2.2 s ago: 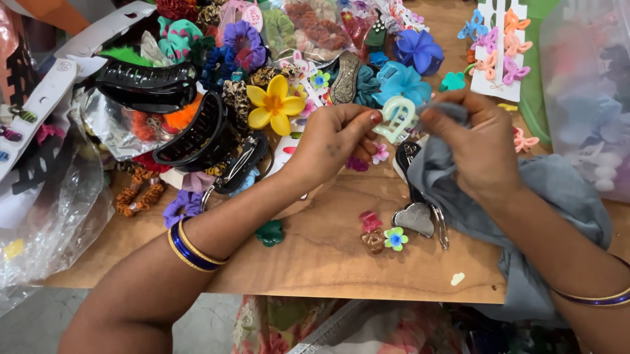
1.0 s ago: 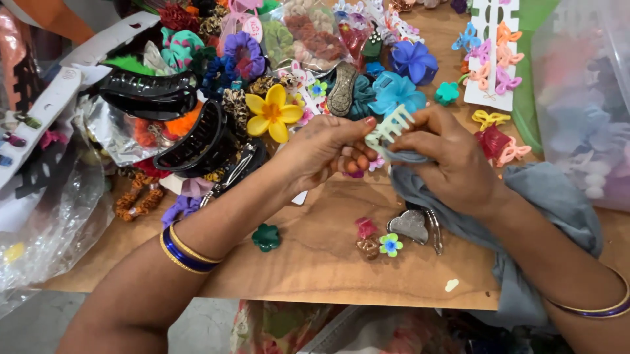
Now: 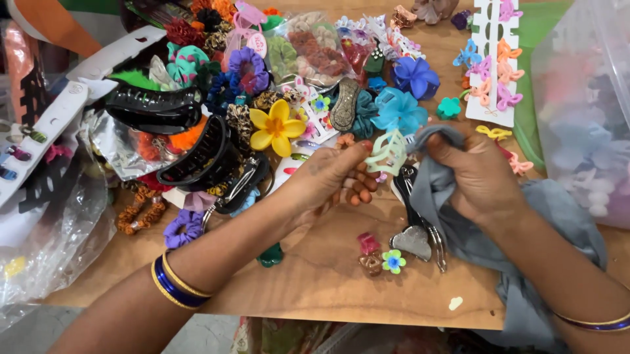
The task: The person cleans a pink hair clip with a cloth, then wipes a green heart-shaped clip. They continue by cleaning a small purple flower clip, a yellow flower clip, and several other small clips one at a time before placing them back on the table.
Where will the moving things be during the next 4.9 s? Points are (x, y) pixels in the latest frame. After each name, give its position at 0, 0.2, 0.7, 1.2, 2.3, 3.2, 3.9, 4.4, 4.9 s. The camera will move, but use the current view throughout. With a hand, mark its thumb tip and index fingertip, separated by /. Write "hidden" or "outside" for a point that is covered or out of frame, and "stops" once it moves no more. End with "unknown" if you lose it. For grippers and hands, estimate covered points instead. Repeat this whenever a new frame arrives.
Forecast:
pale green claw clip: (388, 152) (367, 147) (387, 169) (385, 182) (376, 167) (378, 164) (380, 166) (383, 161) (385, 169)
grey cloth: (522, 231) (512, 232) (521, 224) (526, 225) (507, 230) (471, 236) (466, 251) (483, 242) (484, 232)
left hand: (364, 145)/(363, 167) (347, 140)/(359, 166) (370, 179)/(376, 155) (364, 191)/(380, 158) (360, 188)/(362, 163) (361, 184)/(361, 160) (375, 196)/(364, 176) (380, 194)/(368, 177) (374, 194)/(375, 157)
right hand: (434, 141)/(429, 131) (470, 112)/(463, 108) (413, 151)/(389, 152) (402, 192)/(398, 174) (399, 165)/(393, 148) (413, 151)/(410, 141) (389, 172)/(394, 148) (392, 167)/(398, 154) (470, 124)/(470, 128)

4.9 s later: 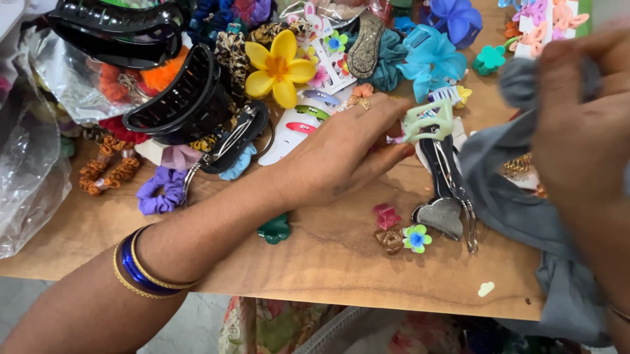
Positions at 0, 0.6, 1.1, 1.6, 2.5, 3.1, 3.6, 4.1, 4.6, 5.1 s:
pale green claw clip: (427, 121) (501, 82) hidden hidden hidden hidden hidden hidden hidden hidden
grey cloth: (546, 206) (535, 208) (548, 212) (562, 216) (561, 203) (573, 214) (587, 217) (590, 223) (588, 227) (583, 220)
small pink and white flower clip: (393, 134) (393, 134) (393, 134) (393, 134) (382, 138) (405, 131) (393, 118) (406, 141) (406, 152) (413, 145)
left hand: (409, 153)/(416, 104) (402, 145)/(412, 96) (372, 116)/(381, 99) (365, 115)/(375, 104) (382, 150)/(376, 137) (395, 146)/(393, 123) (392, 137)/(376, 114) (398, 158)/(388, 137) (401, 166)/(403, 157) (395, 140)/(397, 146)
right hand: (550, 62)/(544, 71) (487, 112)/(507, 80) unknown

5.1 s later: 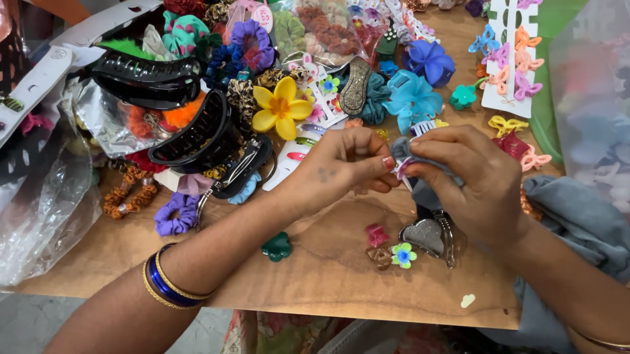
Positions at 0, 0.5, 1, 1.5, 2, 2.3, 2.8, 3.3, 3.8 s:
grey cloth: (561, 236) (557, 234) (541, 231) (537, 229) (544, 231) (549, 232) stops
small pink and white flower clip: (403, 168) (418, 147) (410, 162) (405, 167) (395, 166) (388, 163) (391, 166) (391, 161) (387, 156)
left hand: (389, 161)/(392, 166) (373, 138)/(380, 148) (390, 166)/(389, 140) (401, 184)/(391, 162) (401, 179)/(383, 169) (396, 173)/(383, 173) (395, 173)/(382, 173) (392, 168)/(379, 170) (387, 159)/(380, 165)
right hand: (407, 171)/(417, 146) (423, 153)/(433, 125) (422, 165)/(417, 150) (419, 180)/(422, 151) (419, 170)/(429, 149) (419, 178)/(407, 155) (410, 177)/(410, 164) (411, 173)/(411, 161) (411, 178)/(409, 170)

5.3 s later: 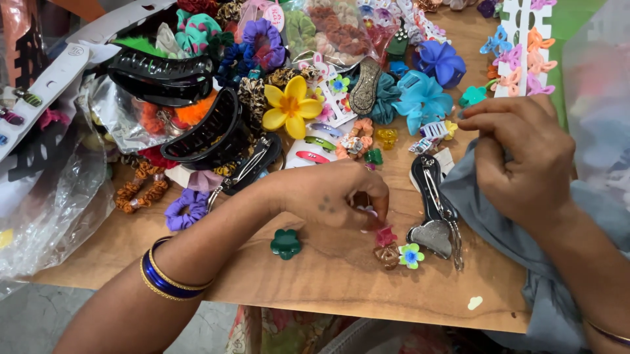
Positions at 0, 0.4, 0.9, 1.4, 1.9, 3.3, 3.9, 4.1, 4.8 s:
grey cloth: (546, 241) (562, 236) (553, 242) (566, 251) (548, 227) (564, 232) (571, 232) stops
small green and blue flower clip: (411, 256) (411, 256) (411, 256) (411, 256) (411, 257) (410, 174) (406, 166) (402, 169) (406, 162)
small translucent brown clip: (388, 256) (388, 256) (388, 256) (388, 256) (395, 238) (390, 215) stops
small translucent pink clip: (386, 236) (384, 236) (383, 235) (386, 233) (374, 188) stops
long black and metal hair clip: (431, 189) (431, 189) (428, 158) (434, 156) stops
left hand: (370, 227)/(378, 225) (367, 221)/(375, 221) (369, 235)/(369, 224) (384, 258)/(401, 237) (386, 165)/(378, 164) (407, 184)/(403, 159) (402, 176)/(396, 176) (395, 172)/(391, 172) (400, 181)/(400, 168)
right hand: (491, 129)/(470, 124) (433, 229)/(420, 213) (437, 229)/(427, 208) (440, 225)/(435, 205) (431, 273)/(423, 241) (427, 195)/(409, 164) (430, 170)/(446, 153) (415, 187)/(414, 161) (417, 172)/(416, 162)

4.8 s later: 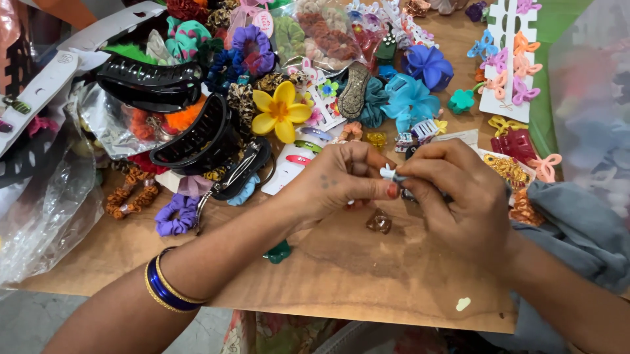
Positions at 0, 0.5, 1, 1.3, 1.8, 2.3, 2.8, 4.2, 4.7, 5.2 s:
small green and blue flower clip: (390, 174) (387, 166) (388, 164) (394, 173) (393, 172) (395, 184) (402, 183) (399, 186) (391, 174) (350, 175)
left hand: (391, 188)/(391, 174) (391, 183)/(378, 169) (392, 180)/(380, 169) (395, 191)/(386, 177) (395, 185)/(398, 184) (393, 200)/(388, 167) (398, 184)/(402, 172) (390, 184)/(403, 175) (374, 171)/(394, 163) (377, 187)/(368, 197)
right hand: (408, 179)/(406, 169) (411, 188)/(412, 168) (408, 186)/(410, 172) (409, 188)/(409, 176) (414, 186)/(412, 172) (412, 198)/(397, 170) (408, 204)/(422, 181) (413, 187)/(418, 170) (422, 166)/(436, 152) (416, 172)/(429, 156)

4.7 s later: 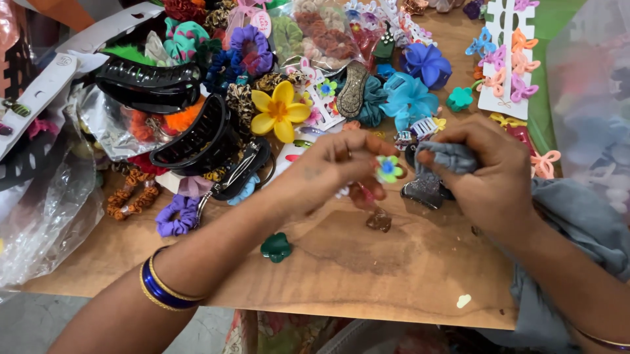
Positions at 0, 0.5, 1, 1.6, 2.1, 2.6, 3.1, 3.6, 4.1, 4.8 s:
grey cloth: (561, 236) (552, 236) (558, 242) (574, 240) (571, 233) (557, 229) (567, 232) (563, 229) (557, 230) (557, 231)
small green and blue flower clip: (389, 169) (348, 169) (349, 172) (351, 177) (355, 173) (358, 170) (361, 166) (361, 168) (364, 170) (367, 174)
dark green flower clip: (277, 247) (277, 247) (284, 243) (400, 221) (404, 201) (407, 200) (386, 154) (403, 167) (423, 152) (405, 173)
left hand: (371, 166)/(392, 158) (374, 181)/(366, 192) (276, 253)/(276, 228) (380, 200)/(373, 185) (392, 212)/(378, 205) (411, 231)/(412, 202) (401, 168)/(379, 155) (396, 168)/(392, 165) (403, 177)/(392, 175) (405, 191)/(401, 165)
right hand: (419, 161)/(433, 147) (413, 167)/(426, 151) (405, 172)/(417, 153) (425, 143)/(434, 129) (454, 124)/(433, 123) (452, 126)/(440, 118) (411, 182)/(396, 147) (427, 175)/(413, 157) (439, 146)/(446, 131) (433, 148)/(444, 132)

